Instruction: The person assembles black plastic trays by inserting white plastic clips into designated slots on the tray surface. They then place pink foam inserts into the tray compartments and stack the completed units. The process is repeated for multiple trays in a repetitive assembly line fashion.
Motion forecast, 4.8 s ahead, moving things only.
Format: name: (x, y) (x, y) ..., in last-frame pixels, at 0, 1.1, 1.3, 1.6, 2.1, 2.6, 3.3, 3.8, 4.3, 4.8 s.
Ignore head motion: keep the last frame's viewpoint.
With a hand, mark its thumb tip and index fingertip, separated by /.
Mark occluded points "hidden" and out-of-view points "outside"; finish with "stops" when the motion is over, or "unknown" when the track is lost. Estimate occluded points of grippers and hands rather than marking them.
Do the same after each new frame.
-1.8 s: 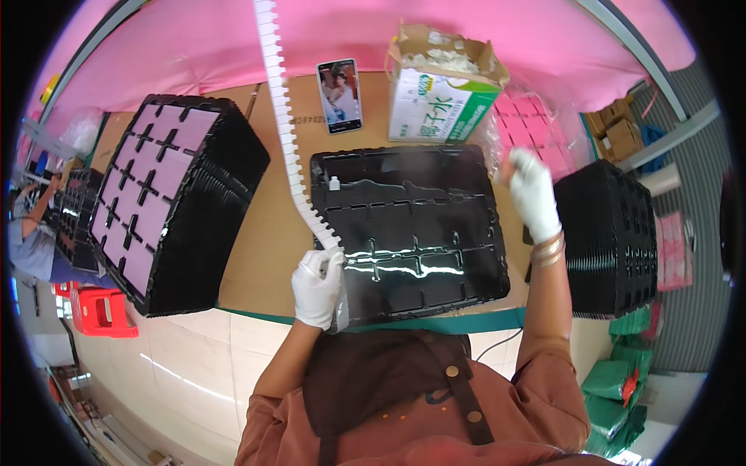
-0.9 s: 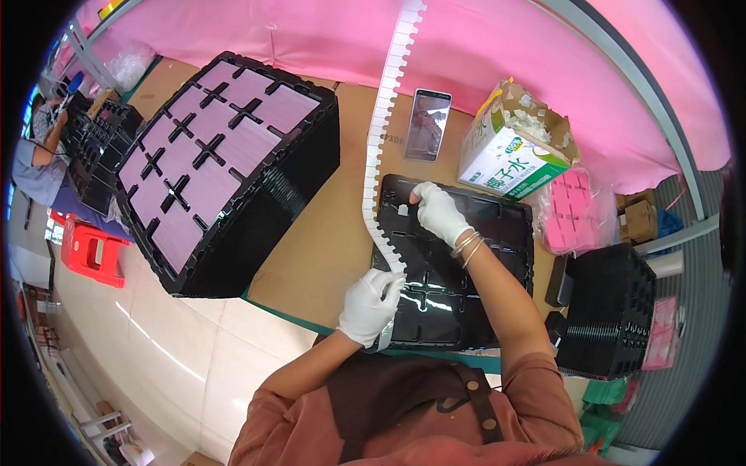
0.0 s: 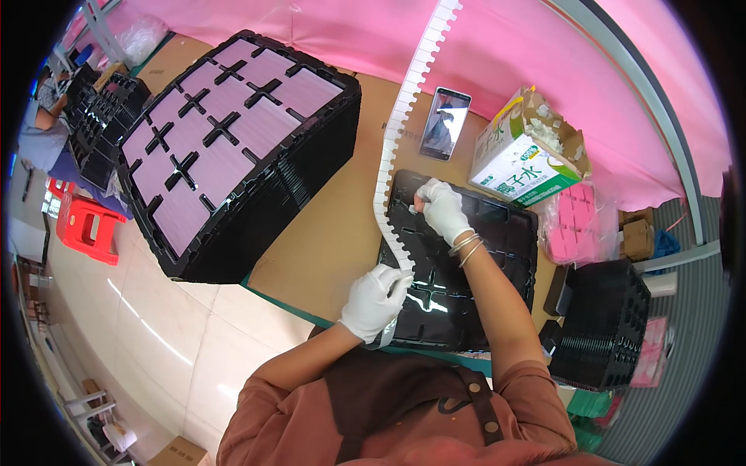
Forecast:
long white strip of adhesive tabs: (386, 167) (363, 131) (393, 140) (415, 148) stops
pink foam insert sheet: (574, 223) (571, 216) (570, 216) (575, 218) (523, 262) (444, 259) (457, 271) (461, 273) (456, 269) (466, 272)
left hand: (408, 280)/(405, 279) (276, 266)/(261, 249) (301, 268)/(288, 247) (419, 275)/(419, 270) (481, 275)/(470, 271) (394, 250)/(389, 244) (408, 257)/(396, 235) (381, 247)/(372, 225) (435, 232)/(427, 198) (384, 353)/(389, 328)
right hand: (418, 209)/(419, 207) (544, 246)/(548, 241) (544, 243)/(547, 240) (574, 230)/(573, 225) (482, 326)/(476, 323) (513, 277)/(521, 271) (516, 292)/(522, 294) (523, 289)/(530, 291) (527, 215)/(521, 208) (518, 322)/(518, 324)

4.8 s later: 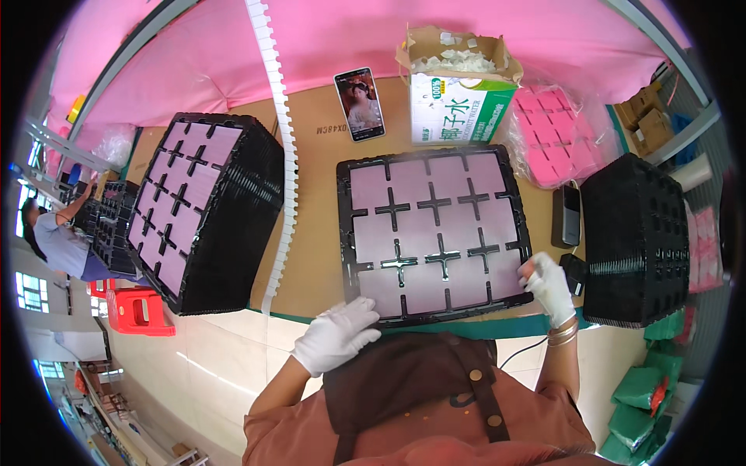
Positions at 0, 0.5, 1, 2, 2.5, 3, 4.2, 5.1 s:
long white strip of adhesive tabs: (289, 157) (289, 157) (289, 157) (273, 159) (325, 166) (265, 182) (312, 179) (315, 178)
black plastic tray: (436, 234) (437, 235) (196, 213) (181, 201) stops
pink foam insert sheet: (436, 234) (437, 234) (200, 209) (179, 200) stops
left hand: (374, 336)/(374, 312) (363, 282)/(345, 270) (166, 330)/(148, 312) (275, 278)/(271, 266) (323, 225)/(323, 209) (271, 207)/(270, 193) (341, 250)/(348, 252) (342, 249)/(346, 251)
right hand: (523, 268)/(527, 270) (538, 244)/(546, 236) (510, 247)/(504, 242) (447, 275)/(446, 268) (404, 276)/(404, 268) (330, 280)/(333, 279) (384, 172)/(381, 173) (371, 201)/(377, 196)

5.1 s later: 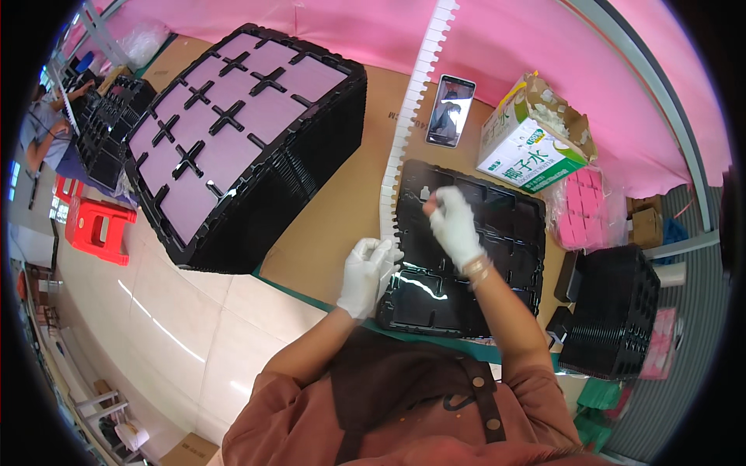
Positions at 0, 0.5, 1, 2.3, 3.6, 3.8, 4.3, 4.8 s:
long white strip of adhesive tabs: (394, 163) (397, 159) (378, 169) (395, 172) (383, 140) (395, 146) (396, 150) (384, 145)
small white tab: hidden (411, 256) (418, 299) hidden (406, 298) (406, 298) hidden hidden
small white tab: hidden hidden hidden (417, 261) (528, 222) stops
small white tab: hidden hidden hidden hidden hidden hidden (434, 272) (517, 310)
left hand: (388, 243)/(388, 246) (402, 253)/(402, 255) (390, 241)/(392, 244) (408, 264)/(412, 263) (400, 248)/(401, 250) (403, 244)/(406, 248) (423, 254)/(427, 254) (398, 247)/(397, 244)
right hand: (427, 205)/(434, 203) (413, 266)/(413, 266) (426, 293)/(428, 292) (415, 269)/(417, 269) (527, 221)/(535, 216) (504, 227)/(514, 221) (436, 275)/(441, 273) (526, 310)/(528, 305)

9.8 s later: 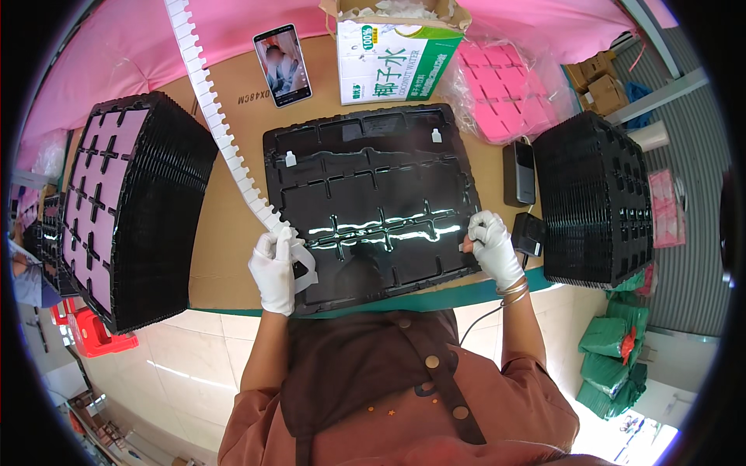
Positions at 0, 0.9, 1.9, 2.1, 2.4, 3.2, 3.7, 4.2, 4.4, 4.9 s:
long white strip of adhesive tabs: (227, 147) (225, 148) (231, 133) (228, 137) (233, 135) (228, 138) (238, 141) stops
left hand: (286, 231)/(290, 234) (286, 233)/(290, 234) (294, 234)/(297, 233) (294, 235)/(296, 232) (294, 235)/(296, 237) (293, 236)/(296, 238) (300, 235)/(302, 231) stops
right hand: (474, 244)/(474, 240) (482, 250)/(477, 246) (452, 132)/(444, 133) (449, 142)/(450, 137) (446, 139)/(444, 134) (471, 43)/(463, 38) (324, 143)/(310, 144) (312, 151)/(308, 149) stops

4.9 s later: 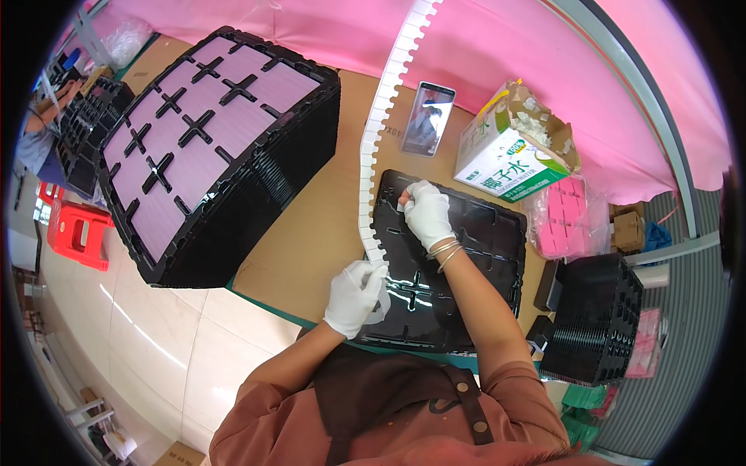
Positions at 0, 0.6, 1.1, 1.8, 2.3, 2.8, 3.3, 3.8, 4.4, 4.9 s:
long white strip of adhesive tabs: (367, 163) (369, 162) (363, 167) (368, 183) (369, 187) (372, 171) (354, 147) (389, 149) stops
pink foam insert sheet: (564, 218) (564, 218) (564, 218) (564, 218) (564, 218) (564, 218) (566, 213) (568, 215) (471, 288) (463, 290)
left hand: (380, 271)/(378, 271) (380, 272)/(381, 270) (369, 262)/(374, 266) (367, 259)/(373, 264) (369, 260)/(375, 264) (365, 257)/(369, 259) (310, 259)/(301, 246) (395, 288)/(397, 274) (414, 282)/(405, 264) (434, 286)/(443, 252)
right hand: (407, 201)/(407, 200) (419, 218)/(414, 218) (561, 155)/(554, 141) (386, 310)/(391, 306) (395, 314)/(392, 314) (575, 143)/(572, 126) (534, 244)/(537, 238) (567, 230)/(569, 225) (423, 333)/(417, 328) (504, 292)/(517, 288)

